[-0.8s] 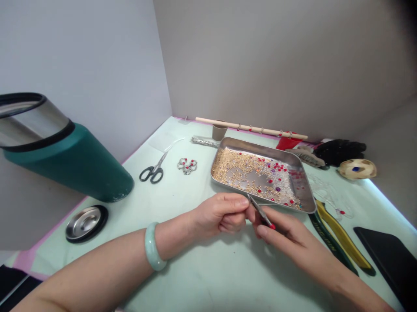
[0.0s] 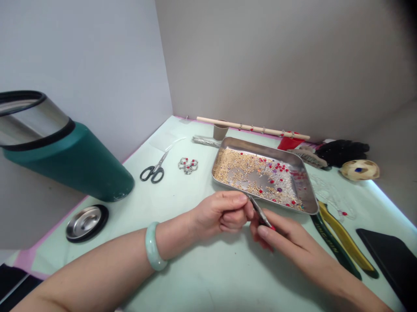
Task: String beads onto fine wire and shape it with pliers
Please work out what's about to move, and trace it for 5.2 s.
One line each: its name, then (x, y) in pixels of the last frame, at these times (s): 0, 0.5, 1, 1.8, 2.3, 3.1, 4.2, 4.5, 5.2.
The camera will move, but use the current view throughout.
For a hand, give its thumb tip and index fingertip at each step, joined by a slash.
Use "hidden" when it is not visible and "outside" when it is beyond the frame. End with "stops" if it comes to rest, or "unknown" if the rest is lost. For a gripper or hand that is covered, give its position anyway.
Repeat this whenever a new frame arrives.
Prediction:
black and red needle-nose pliers: (268, 222) (272, 225) (275, 234) (269, 221) (268, 219) (266, 216) (265, 218) (267, 215) (265, 219)
fine beaded wire piece: (255, 204) (256, 206) (263, 220) (253, 202) (248, 193) stops
left hand: (246, 199)/(248, 216) (249, 204)/(247, 221) (253, 222)/(248, 240) (249, 196)/(252, 213) (250, 193)/(250, 204) (246, 194)/(251, 200) (245, 198)/(246, 206) (245, 191)/(248, 197) (247, 196)/(247, 198)
right hand: (257, 225)/(262, 241) (260, 228)/(258, 233) (263, 237)/(254, 231) (256, 221)/(254, 224) (257, 219)/(253, 218) (256, 218)/(253, 221) (254, 216)/(253, 220) (255, 216)/(253, 215) (253, 219)/(250, 217)

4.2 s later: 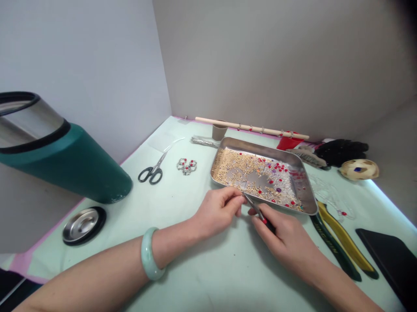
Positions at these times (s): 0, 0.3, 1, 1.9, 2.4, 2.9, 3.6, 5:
left hand: (243, 199)/(245, 207) (244, 192)/(246, 198) (246, 197)/(246, 199) (247, 197)/(247, 199) (248, 198)/(247, 201) (246, 197)/(245, 199) (241, 200)/(242, 205) (243, 200)/(245, 207)

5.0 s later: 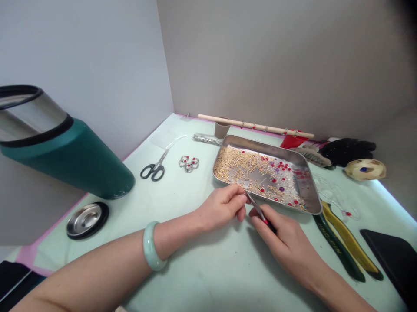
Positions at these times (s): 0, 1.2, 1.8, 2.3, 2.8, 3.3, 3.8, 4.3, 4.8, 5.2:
black and red needle-nose pliers: (265, 219) (268, 223) (264, 259) stops
green and yellow combination pliers: (339, 237) (339, 237) (339, 237) (333, 224) outside (294, 265) (277, 250) (275, 239) stops
fine beaded wire piece: (246, 192) (247, 188) (254, 209) (256, 211) (256, 205) (253, 196) (247, 195) (248, 193) (247, 197) (252, 195)
left hand: (246, 198)/(247, 205) (241, 195)/(247, 196) (258, 207)/(253, 215) (258, 210)/(256, 217) (256, 207)/(256, 216) (250, 196)/(249, 209) (244, 197)/(248, 209) (244, 197)/(247, 208) (244, 202)/(248, 212) (248, 201)/(250, 211)
right hand: (252, 217)/(253, 224) (260, 228)/(266, 233) (301, 244)/(303, 232) (324, 227)/(327, 235) (384, 275)/(347, 227) (288, 272)/(258, 232) (269, 255)/(252, 225) (266, 248)/(253, 228) (262, 247)/(251, 224) (267, 246)/(254, 228)

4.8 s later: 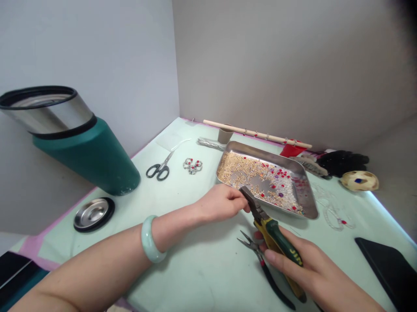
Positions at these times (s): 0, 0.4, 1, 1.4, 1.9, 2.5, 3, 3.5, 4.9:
green and yellow combination pliers: (274, 237) (276, 236) (277, 236) (274, 234) (277, 235) (274, 236) (278, 238) (288, 244) (290, 251)
left hand: (247, 204)/(250, 213) (251, 203)/(252, 213) (252, 204)/(254, 214) (247, 204)/(252, 215) (250, 205)/(252, 217) (245, 207)/(248, 217) (251, 210)/(249, 220) (260, 212)/(253, 225) (256, 212)/(252, 227)
right hand: (264, 246)/(253, 225) (268, 246)/(256, 230) (261, 246)/(265, 252) (263, 241)/(260, 231) (266, 243)/(261, 228) (268, 243)/(265, 229) (269, 249)/(264, 237) (269, 255)/(266, 252) (269, 262)/(270, 265)

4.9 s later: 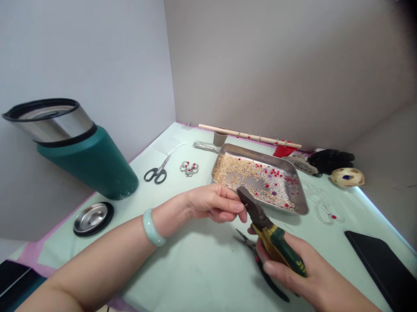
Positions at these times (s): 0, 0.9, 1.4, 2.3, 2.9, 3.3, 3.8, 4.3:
green and yellow combination pliers: (274, 239) (269, 236) (267, 232) (267, 232) (263, 226) (266, 229) (268, 232) (277, 237)
left hand: (246, 208)/(244, 222) (245, 211)/(243, 222) (245, 203)/(243, 213) (245, 206)/(245, 216) (239, 204)/(240, 215) (247, 201)/(243, 213) (248, 204)/(245, 216) (250, 200)/(246, 214)
right hand: (260, 254)/(262, 258) (258, 252)/(259, 254) (256, 246)/(263, 252) (255, 246)/(256, 248) (256, 237)/(250, 223) (257, 241)/(261, 244) (256, 243)/(257, 245) (266, 254)/(255, 244)

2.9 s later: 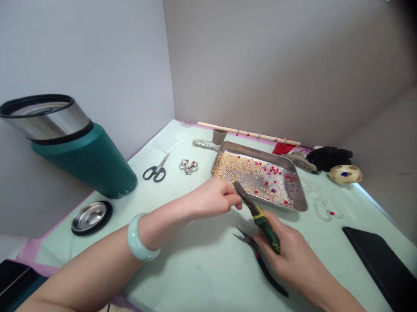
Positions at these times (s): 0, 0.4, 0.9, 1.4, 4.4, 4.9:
green and yellow combination pliers: (263, 224) (265, 226) (267, 229) (275, 233) (323, 232) (323, 232)
fine beaded wire piece: (244, 200) (244, 199) (245, 199) (249, 197) (247, 213) (248, 212)
left hand: (239, 202)/(240, 212) (247, 199)/(243, 211) (248, 201)/(245, 214) (250, 197)/(246, 212) (244, 214)/(251, 219) (244, 214)/(252, 218)
right hand: (256, 234)/(250, 221) (257, 238)/(261, 241) (256, 241)/(257, 243) (266, 251)/(255, 242) unknown

